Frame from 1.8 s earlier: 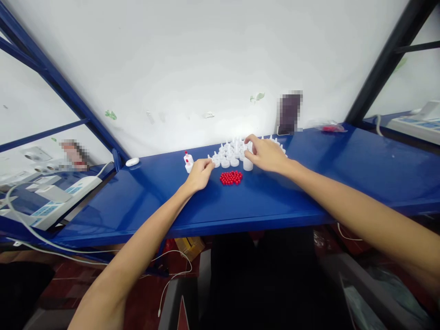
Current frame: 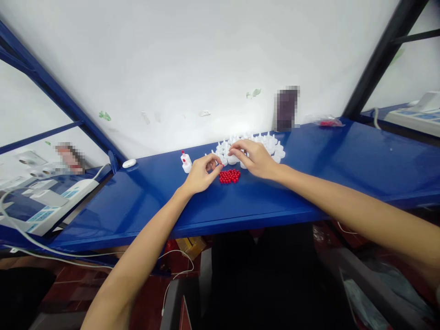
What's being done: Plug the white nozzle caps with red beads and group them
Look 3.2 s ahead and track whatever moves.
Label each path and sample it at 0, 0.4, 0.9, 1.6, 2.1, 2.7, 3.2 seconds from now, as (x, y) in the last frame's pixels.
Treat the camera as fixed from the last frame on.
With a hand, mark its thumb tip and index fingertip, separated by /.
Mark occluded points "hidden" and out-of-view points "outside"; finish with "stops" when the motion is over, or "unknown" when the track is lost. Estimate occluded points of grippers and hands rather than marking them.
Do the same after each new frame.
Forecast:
left hand: (222, 167)/(221, 166) (238, 149)/(234, 151) (237, 152)/(231, 155) (243, 156)/(238, 158) (248, 153)/(244, 161) (243, 150)/(242, 159) (245, 158)/(246, 155)
right hand: (232, 151)/(229, 155) (238, 146)/(231, 142) (238, 145)/(232, 146) (243, 146)/(234, 146) (242, 149)/(236, 150) (244, 150)/(255, 149) (231, 160)/(233, 150)

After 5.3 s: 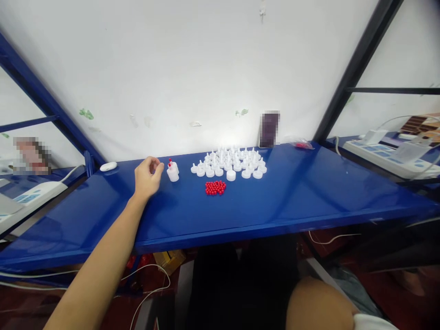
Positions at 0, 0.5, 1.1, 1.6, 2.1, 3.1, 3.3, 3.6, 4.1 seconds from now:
left hand: (163, 165)/(160, 166) (179, 180)/(168, 161) (172, 167)/(174, 163) (201, 185)/(209, 181) stops

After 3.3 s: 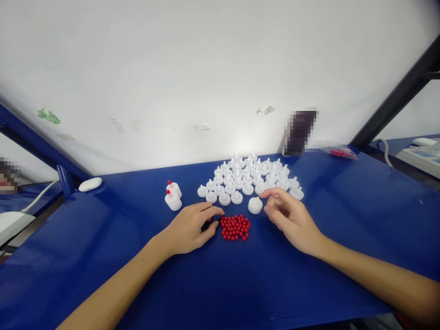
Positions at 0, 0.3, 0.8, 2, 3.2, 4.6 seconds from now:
white nozzle cap: hidden hidden hidden hidden (275, 243) (289, 218)
small red bead: hidden hidden hidden hidden (261, 230) (283, 209)
left hand: (216, 221)/(225, 217) (216, 221)/(224, 217) (216, 221)/(225, 215) (218, 217)/(220, 215) (262, 229)/(254, 224) (183, 178)/(183, 172)
right hand: (265, 205)/(260, 200) (264, 204)/(259, 200) (259, 202)/(256, 194) (257, 195)/(253, 194) (276, 231)/(261, 233) (283, 200)/(278, 208)

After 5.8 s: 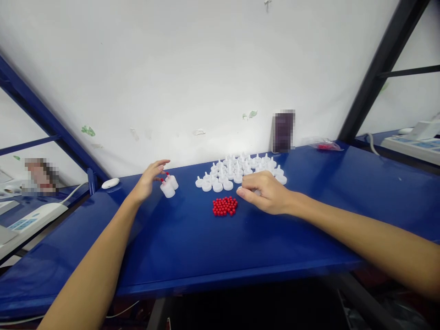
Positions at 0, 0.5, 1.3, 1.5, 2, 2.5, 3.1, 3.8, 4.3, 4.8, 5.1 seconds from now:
white nozzle cap: (251, 197) (241, 205) (178, 176) (183, 179) (186, 190) (183, 189) stops
small red bead: hidden (230, 201) (170, 175) (176, 177) (182, 185) stops
left hand: (164, 167)/(170, 163) (229, 206)/(226, 207) (174, 176)/(174, 179) (178, 180)/(178, 181) (183, 185)/(181, 188) (183, 186)/(183, 179) (212, 203)/(216, 204) (212, 203)/(214, 204) (221, 191)/(224, 192) (227, 190)/(228, 193) (229, 194)/(229, 197)
right hand: (236, 191)/(257, 200) (232, 210)/(219, 194) (241, 187)/(243, 189) (242, 188)/(243, 189) (244, 191)/(242, 193) (242, 188)/(237, 190) (242, 186)/(237, 186) (240, 179)/(241, 181) (233, 192)/(225, 187) (229, 203)/(223, 182) (232, 198)/(227, 184)

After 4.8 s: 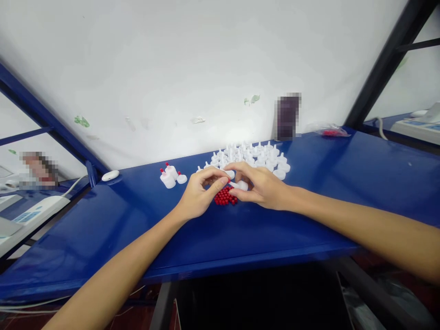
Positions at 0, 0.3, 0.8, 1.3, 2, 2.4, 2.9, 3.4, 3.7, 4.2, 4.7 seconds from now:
white nozzle cap: (241, 185) (245, 183) (250, 188) (250, 187) (248, 185) (255, 182) (254, 183) (256, 185) stops
small red bead: (228, 181) (232, 182) (233, 184) (235, 185) (243, 176) (247, 170) (246, 176) (246, 165) (249, 176) stops
left hand: (229, 178)/(229, 182) (230, 183)/(231, 186) (231, 183)/(233, 184) (235, 185)/(236, 187) (238, 183)/(238, 187) (234, 185)/(236, 193) (234, 189)/(234, 197) stops
right hand: (230, 191)/(224, 171) (234, 187)/(228, 172) (237, 190)/(227, 178) (238, 189)/(228, 182) (236, 188)/(229, 179) (236, 183)/(248, 178) (239, 184)/(249, 185) (243, 170)/(247, 176) (244, 179)/(252, 186) (253, 177)/(244, 185) (247, 168)/(253, 185)

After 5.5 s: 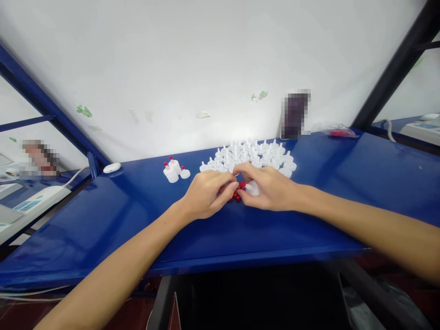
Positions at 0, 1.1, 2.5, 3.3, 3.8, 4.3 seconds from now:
white nozzle cap: (252, 188) (179, 165) (176, 167) stops
white nozzle cap: hidden hidden (243, 177) (245, 167) (250, 170) (249, 189)
small red bead: (243, 185) (170, 161) hidden hidden hidden hidden
left hand: (236, 185)/(233, 191) (178, 159)/(177, 161) (216, 188)/(216, 192) (217, 188)/(216, 193) (218, 182)/(218, 186) (237, 170)/(235, 181)
right hand: (240, 191)/(235, 178) (243, 177)/(232, 168) (246, 173)/(244, 174) (249, 162)/(248, 165) (250, 162)/(247, 168) (244, 172)/(236, 175)

